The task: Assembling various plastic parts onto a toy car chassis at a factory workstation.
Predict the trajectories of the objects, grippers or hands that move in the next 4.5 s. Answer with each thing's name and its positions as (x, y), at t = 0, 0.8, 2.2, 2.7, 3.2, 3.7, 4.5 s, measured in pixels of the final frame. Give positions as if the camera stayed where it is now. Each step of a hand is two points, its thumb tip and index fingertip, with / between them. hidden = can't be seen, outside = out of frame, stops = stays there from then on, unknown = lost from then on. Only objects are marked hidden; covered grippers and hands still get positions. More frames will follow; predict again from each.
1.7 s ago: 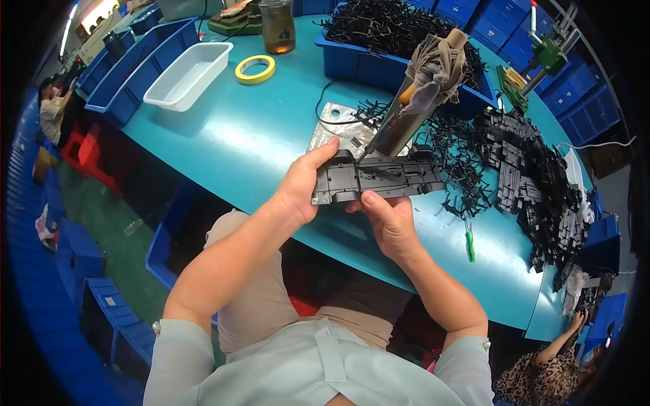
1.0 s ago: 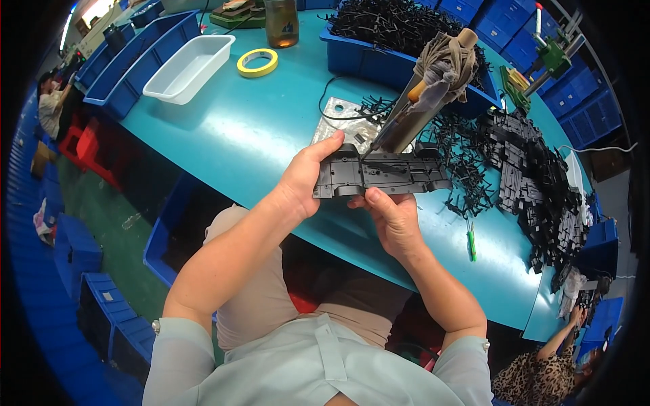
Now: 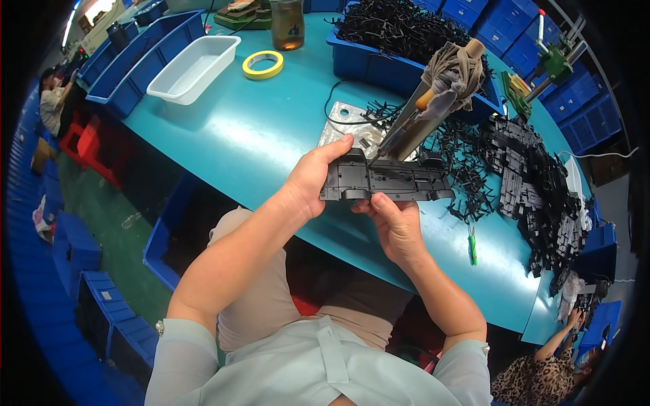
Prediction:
black toy car chassis: (386, 180) (385, 183) (377, 174) (377, 171) (376, 171) (377, 173) (387, 176)
left hand: (347, 134)/(362, 148) (348, 137)/(365, 150) (348, 126)/(360, 141) (347, 122)/(359, 139) (346, 122)/(358, 140) (346, 124)/(358, 142) (361, 129)/(370, 146)
right hand: (378, 192)/(371, 183) (375, 197)/(371, 182) (383, 183)/(364, 180) (382, 181)/(363, 177) (379, 182)/(365, 176) (380, 182)/(365, 178) (393, 185)/(381, 185)

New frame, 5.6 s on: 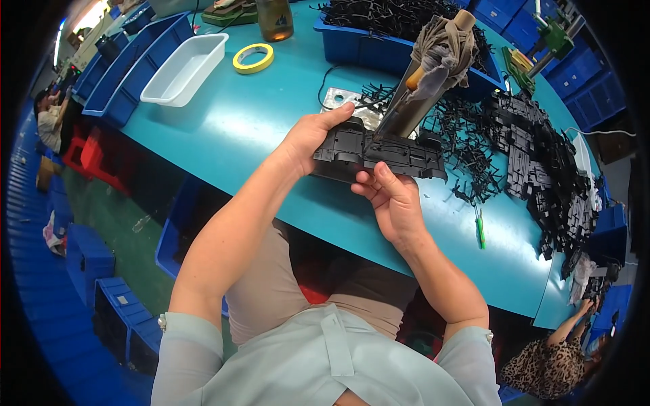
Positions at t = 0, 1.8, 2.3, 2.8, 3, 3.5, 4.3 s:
left hand: (350, 104)/(359, 124) (350, 106)/(359, 123) (352, 106)/(361, 122) (361, 106)/(373, 118) (361, 106)/(371, 119) (358, 103)/(366, 116) (352, 111)/(359, 128)
right hand: (383, 163)/(371, 161) (381, 160)/(372, 153) (381, 162)/(372, 154) (396, 160)/(387, 157) (394, 160)/(386, 160) (393, 158)/(385, 158) (378, 170)/(369, 164)

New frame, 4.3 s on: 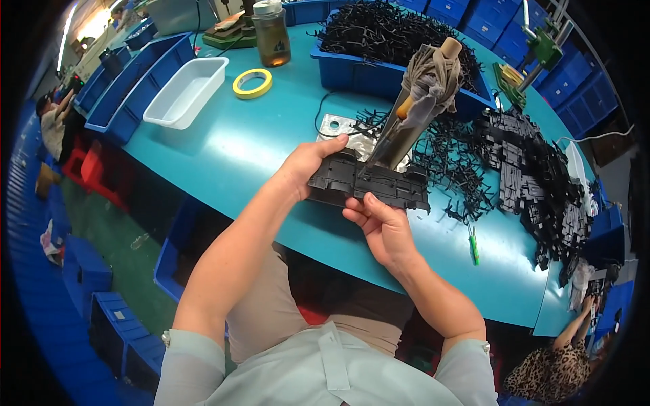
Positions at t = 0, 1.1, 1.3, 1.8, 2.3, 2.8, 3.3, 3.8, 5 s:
black toy car chassis: (368, 186) (339, 241) (365, 270) (284, 306) (303, 325) (302, 323) (295, 308) (323, 300) (339, 246)
left hand: (344, 137)/(351, 153) (278, 218)/(299, 225) (266, 241)/(287, 221) (254, 266)/(270, 259) (292, 294)/(298, 289) (293, 290)/(297, 291) (282, 277)/(285, 277) (305, 277)/(313, 262) (335, 182)/(343, 191)
right hand: (370, 194)/(362, 189) (333, 258)/(331, 239) (344, 266)/(334, 249) (328, 290)/(311, 287) (320, 291)/(324, 287) (318, 288)/(324, 287) (304, 302)/(311, 285) (326, 286)/(331, 260) (381, 218)/(375, 208)

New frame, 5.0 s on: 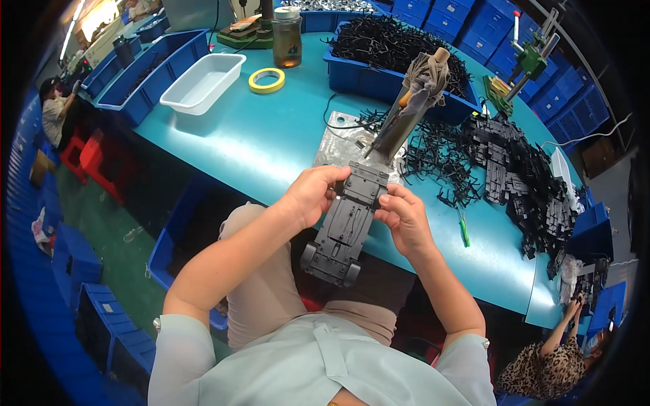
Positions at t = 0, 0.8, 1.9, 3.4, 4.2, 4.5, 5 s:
black toy car chassis: (345, 223) (344, 214) (341, 212) (343, 213) (339, 208) stops
left hand: (344, 167)/(349, 176) (354, 154)/(363, 165) (352, 150)/(359, 168) (347, 150)/(355, 163) (335, 144)/(343, 155) stops
right hand: (383, 197)/(378, 189) (388, 191)/(382, 182) (390, 185)/(377, 179) (385, 182)/(373, 179) (378, 173)/(364, 172) stops

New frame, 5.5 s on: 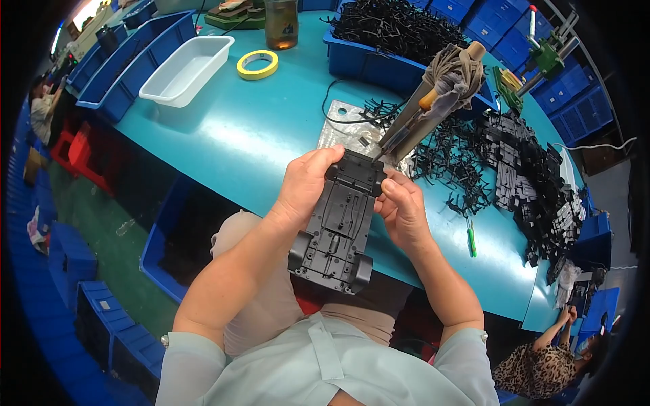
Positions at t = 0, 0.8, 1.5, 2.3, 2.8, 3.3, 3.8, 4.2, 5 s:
black toy car chassis: (342, 219) (339, 221) (344, 219) (336, 223) (334, 241) (347, 249) (228, 161) (206, 123) (210, 120)
black toy car chassis: (505, 188) (505, 188) (505, 188) (505, 188) (505, 188) (505, 188) (505, 188) (505, 188) (521, 197)
left hand: (338, 146)/(347, 159) (336, 147)/(346, 159) (339, 146)/(348, 159) (327, 164)/(335, 173) (302, 213)/(309, 220) (307, 226)/(313, 229) (177, 191)/(177, 165) (183, 148)/(188, 134) (208, 181)/(213, 167)
right hand: (388, 180)/(371, 177) (385, 179)/(369, 181) (388, 179)/(372, 176) (372, 189)/(361, 181) (344, 211)/(350, 221) (340, 225)/(338, 233) (322, 240)/(316, 196) (468, 230)/(469, 220) (528, 217)/(526, 222)

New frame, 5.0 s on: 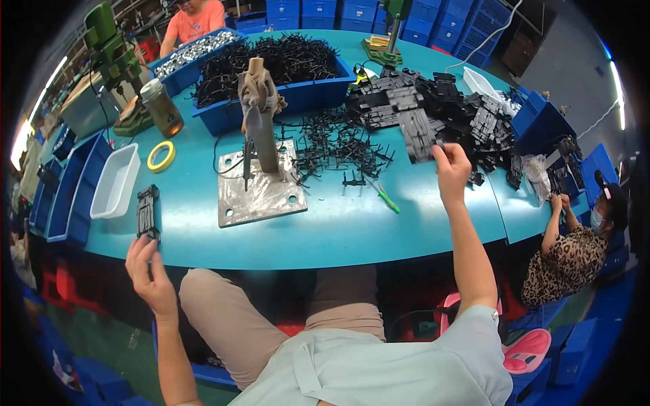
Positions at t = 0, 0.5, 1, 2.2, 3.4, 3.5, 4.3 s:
black toy car chassis: (417, 135) (348, 264) (271, 283) (256, 278) (254, 275) (253, 274) (231, 274)
small black plastic axle part: (353, 181) (353, 181) (359, 178) (323, 224) hidden hidden (261, 310)
left hand: (155, 256)/(152, 245) (310, 288)/(317, 270) (270, 303)/(272, 294) (258, 295)/(260, 287) (261, 299)/(261, 297) (260, 299)/(260, 298) (242, 306)/(240, 302)
right hand: (436, 147)/(438, 152) (379, 224)/(381, 229) (367, 185)/(364, 178) (337, 225)/(329, 222) (289, 307)/(270, 305) (288, 307)/(269, 305) (264, 298)/(272, 297)

